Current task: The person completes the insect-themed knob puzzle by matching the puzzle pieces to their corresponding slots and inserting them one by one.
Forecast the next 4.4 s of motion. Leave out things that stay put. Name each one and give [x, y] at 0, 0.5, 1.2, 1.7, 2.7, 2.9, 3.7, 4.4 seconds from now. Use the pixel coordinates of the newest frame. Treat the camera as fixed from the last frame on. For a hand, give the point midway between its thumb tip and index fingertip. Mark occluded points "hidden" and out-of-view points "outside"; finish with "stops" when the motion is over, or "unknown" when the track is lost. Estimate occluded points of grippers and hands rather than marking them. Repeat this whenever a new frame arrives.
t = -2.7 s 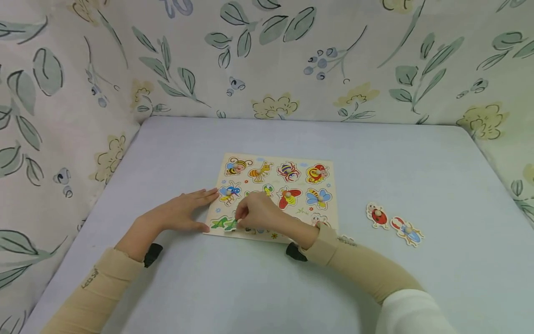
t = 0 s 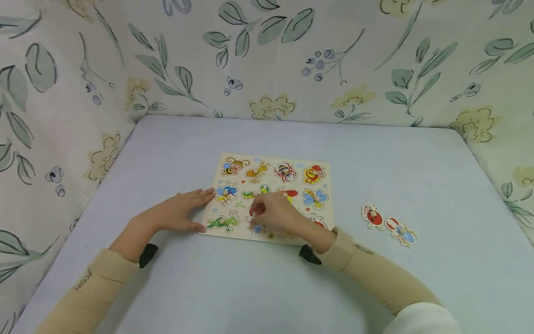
right hand: [251, 221] [266, 219] [294, 214] [312, 214] [351, 223] [361, 221] [386, 230] [400, 231]

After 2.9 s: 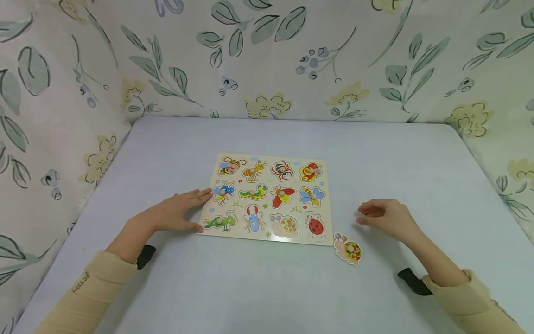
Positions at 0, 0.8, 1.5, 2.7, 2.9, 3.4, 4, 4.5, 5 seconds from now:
blue stag beetle puzzle piece: [398, 228] [398, 228] [396, 226] [392, 222] [382, 220] [355, 220] [328, 221] [309, 221] [285, 224]
right hand: [358, 218] [383, 226] [397, 227] [393, 224] [384, 223] [357, 225] [328, 224] [308, 224] [285, 227]

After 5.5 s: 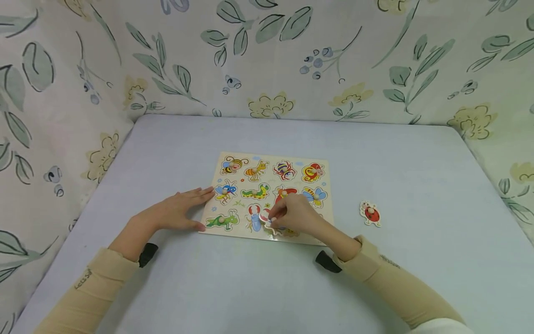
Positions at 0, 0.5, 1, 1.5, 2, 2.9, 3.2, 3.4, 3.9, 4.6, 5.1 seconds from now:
blue stag beetle puzzle piece: [270, 221] [259, 220] stops
right hand: [269, 225] [259, 223] [251, 221] [249, 222] [250, 222] [254, 219] [270, 215] [282, 215] [302, 222] [331, 235] [341, 249]

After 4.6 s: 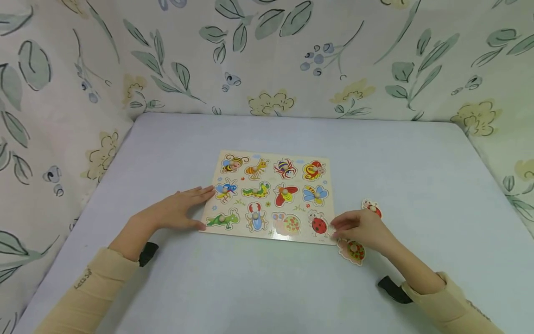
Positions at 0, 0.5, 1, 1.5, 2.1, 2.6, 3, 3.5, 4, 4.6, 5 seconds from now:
snail puzzle piece: [351, 249] [351, 249] [350, 248] [351, 248] [341, 243] [326, 241] [312, 236] [301, 231] [293, 227] [286, 222] [286, 223]
right hand: [332, 234] [343, 248] [348, 253] [350, 253] [338, 247] [324, 246] [310, 240] [301, 236] [292, 231] [286, 225] [286, 227]

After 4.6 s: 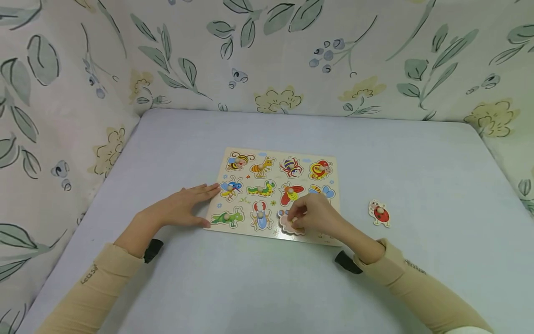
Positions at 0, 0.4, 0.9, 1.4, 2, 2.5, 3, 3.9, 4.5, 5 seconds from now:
right hand: [291, 225] [291, 227] [290, 228] [292, 225] [318, 208] [344, 201] [367, 200] [376, 208] stops

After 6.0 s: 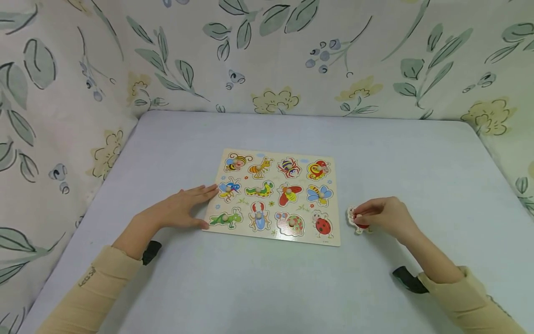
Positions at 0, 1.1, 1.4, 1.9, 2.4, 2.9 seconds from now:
red ladybug puzzle piece: [359, 220] [326, 223] [322, 223] [321, 224] [321, 225] hidden
right hand: [355, 219] [324, 222] [318, 222] stops

